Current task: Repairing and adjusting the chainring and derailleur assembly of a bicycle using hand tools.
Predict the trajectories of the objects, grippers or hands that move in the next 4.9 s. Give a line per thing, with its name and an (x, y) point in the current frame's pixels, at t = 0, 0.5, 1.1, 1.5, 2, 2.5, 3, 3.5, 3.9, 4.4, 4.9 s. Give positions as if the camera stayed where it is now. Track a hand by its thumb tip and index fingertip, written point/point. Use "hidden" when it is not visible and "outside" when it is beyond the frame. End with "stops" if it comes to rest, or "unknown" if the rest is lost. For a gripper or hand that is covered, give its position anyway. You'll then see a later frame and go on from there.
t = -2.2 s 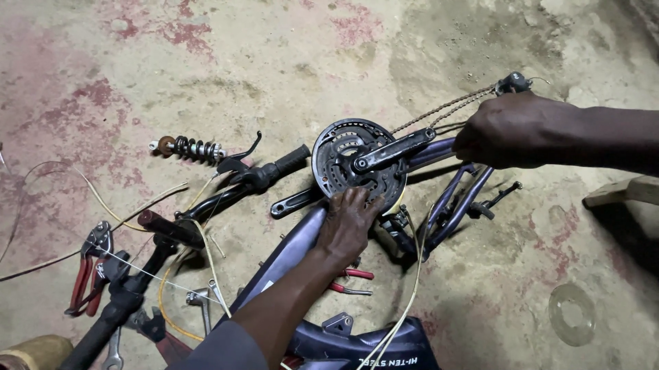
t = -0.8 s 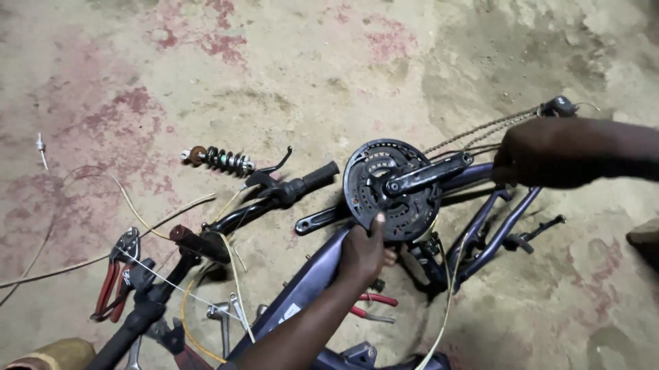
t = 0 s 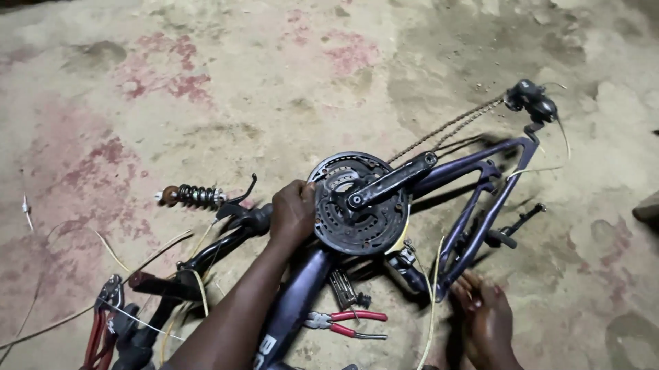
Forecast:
red-handled screwdriver: (485, 226) (504, 233) (503, 264) (508, 265) (510, 260) (523, 258) (415, 280) (394, 257) (379, 248) (370, 232) (360, 230)
purple bicycle frame: (430, 180) (424, 174) (429, 192) (455, 189) (433, 193) (408, 197) stops
black chainring with crank arm: (357, 202) (354, 203) (356, 204) (356, 204) (360, 206) (345, 210) (346, 212) (350, 203) stops
left hand: (311, 186)/(310, 194) (308, 194)/(305, 210) (317, 176)/(312, 184) (442, 204)/(437, 176) (438, 293)/(426, 289) (394, 324)/(393, 316) (318, 242)/(314, 251) (327, 233)/(324, 254) (328, 232)/(323, 257) (325, 225)/(329, 251) (332, 228)/(325, 254)
right hand: (483, 281)/(470, 278) (479, 240)/(470, 239) (472, 266)/(466, 269) (473, 268)/(464, 268) (474, 267)/(469, 268) (495, 282)/(482, 278) (461, 310)/(446, 291) (444, 279)/(427, 266) (407, 258)/(409, 251) (386, 237)/(395, 244) (371, 222)/(386, 239)

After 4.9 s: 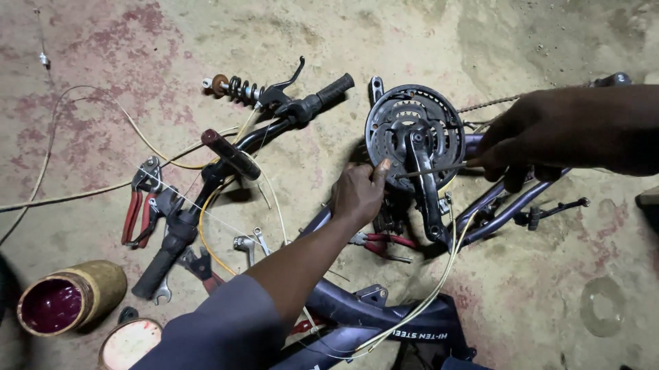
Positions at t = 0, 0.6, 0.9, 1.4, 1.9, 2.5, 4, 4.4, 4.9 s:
red-handled screwdriver: (455, 166) (448, 172) (435, 172) (434, 170) (444, 174) (441, 174) (446, 178) (442, 176) (434, 157)
right hand: (478, 159)/(482, 182) (466, 179)/(482, 203) (454, 167)/(458, 186) (455, 164)/(465, 186) (466, 171)/(465, 179) (466, 171)/(485, 200) (461, 179)/(459, 189) (466, 177)/(459, 181) (464, 147)/(459, 151)

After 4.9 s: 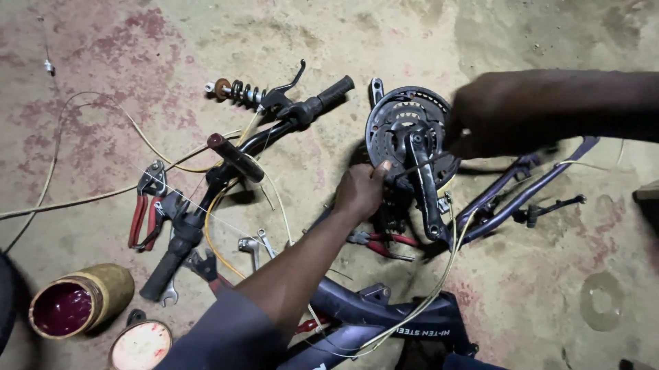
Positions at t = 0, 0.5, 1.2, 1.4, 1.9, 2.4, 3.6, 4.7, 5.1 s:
red-handled screwdriver: (433, 159) (438, 184) (436, 185) (444, 197) (466, 182) (461, 177) (448, 175) (439, 180) (443, 177)
left hand: (385, 165)/(375, 190) (384, 168)/(381, 191) (382, 166)/(378, 188) (380, 168)/(374, 187) (389, 169)/(376, 192) (390, 168)/(373, 192) (391, 168)/(376, 186) (388, 165)/(381, 190) (391, 166)/(389, 189)
right hand: (462, 149)/(457, 153) (454, 200)/(462, 206) (483, 200)/(491, 207) (491, 228)/(475, 213) (498, 184)/(522, 200) (501, 182)/(505, 193) (476, 176)/(472, 175) (466, 191)/(476, 199) (463, 177)/(478, 202)

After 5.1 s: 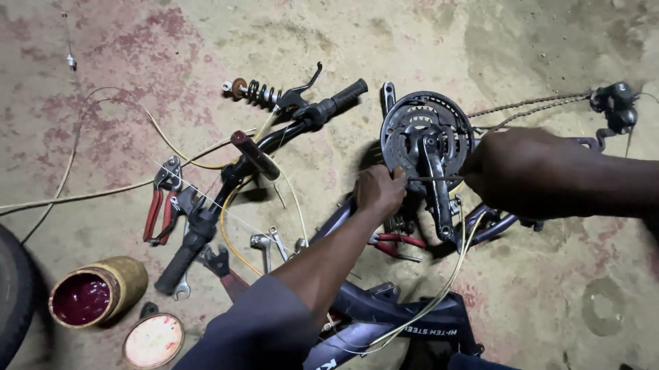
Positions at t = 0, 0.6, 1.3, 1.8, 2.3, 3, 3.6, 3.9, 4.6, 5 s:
red-handled screwdriver: (454, 179) (447, 184) (461, 183) (466, 181) (458, 183) (473, 179) (461, 186) (435, 182) (471, 179) (481, 178)
left hand: (399, 169)/(396, 191) (402, 173)/(394, 194) (403, 170)/(393, 188) (403, 170)/(394, 189) (400, 172)/(392, 192) (408, 174)/(393, 188) (400, 171)/(387, 192) (400, 171)/(389, 193) (398, 170)/(382, 188) (399, 170)/(383, 188)
right hand: (474, 179)/(488, 203) (486, 195)/(495, 197) (482, 179)/(479, 203) (486, 183)/(497, 207) (478, 182)/(500, 208) (499, 186)/(499, 174) (513, 200)/(544, 185) (469, 197)/(486, 196) (499, 185)/(529, 182) (499, 196)/(539, 166)

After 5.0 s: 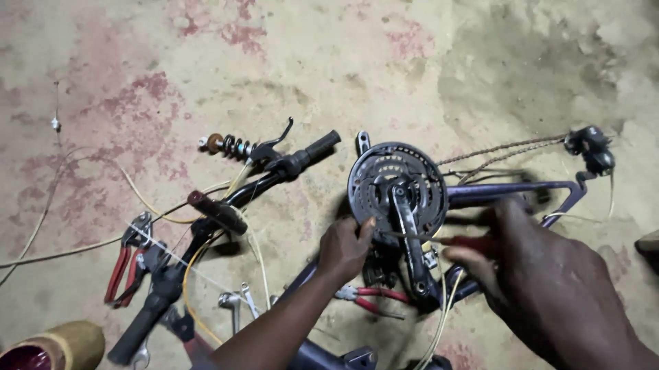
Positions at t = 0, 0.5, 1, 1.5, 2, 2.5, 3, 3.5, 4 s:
red-handled screwdriver: (441, 241) (444, 253) (442, 252) (518, 230) (509, 236) (514, 237) (546, 265) (512, 247) (481, 242)
left hand: (372, 223)/(358, 240) (367, 225)/(358, 240) (367, 222)/(355, 250) (359, 218)/(347, 242) (361, 220)/(349, 241) (369, 246)/(364, 247) (409, 269)/(407, 281) (371, 268)/(358, 275) (370, 267)/(363, 264)
right hand: (458, 261)/(497, 228) (461, 266)/(464, 249) (465, 278)/(463, 252) (572, 228)/(568, 228) (556, 237)/(555, 236) (561, 235)/(561, 228) (596, 226)/(595, 221) (573, 219)/(585, 210) (523, 227)/(528, 220)

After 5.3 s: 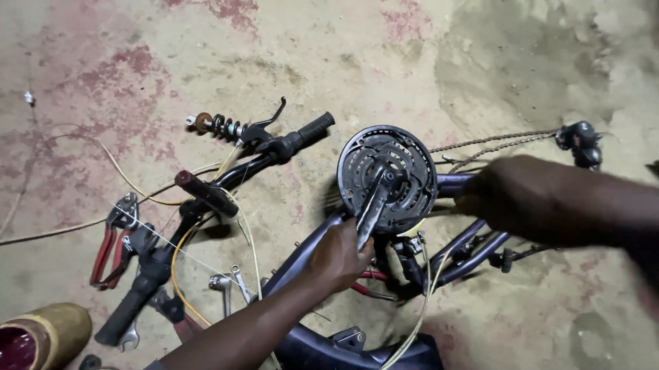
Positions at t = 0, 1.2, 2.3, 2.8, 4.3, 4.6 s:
red-handled screwdriver: (445, 211) (445, 222) (442, 234) (433, 233) (434, 228) (432, 225)
left hand: (366, 244)/(357, 244) (371, 241)/(360, 242) (375, 233)/(365, 240) stops
right hand: (460, 203)/(492, 241) (467, 224)/(459, 239) (456, 238)/(458, 256) (458, 242)/(471, 263) (453, 235)/(457, 256) (449, 231)/(462, 258)

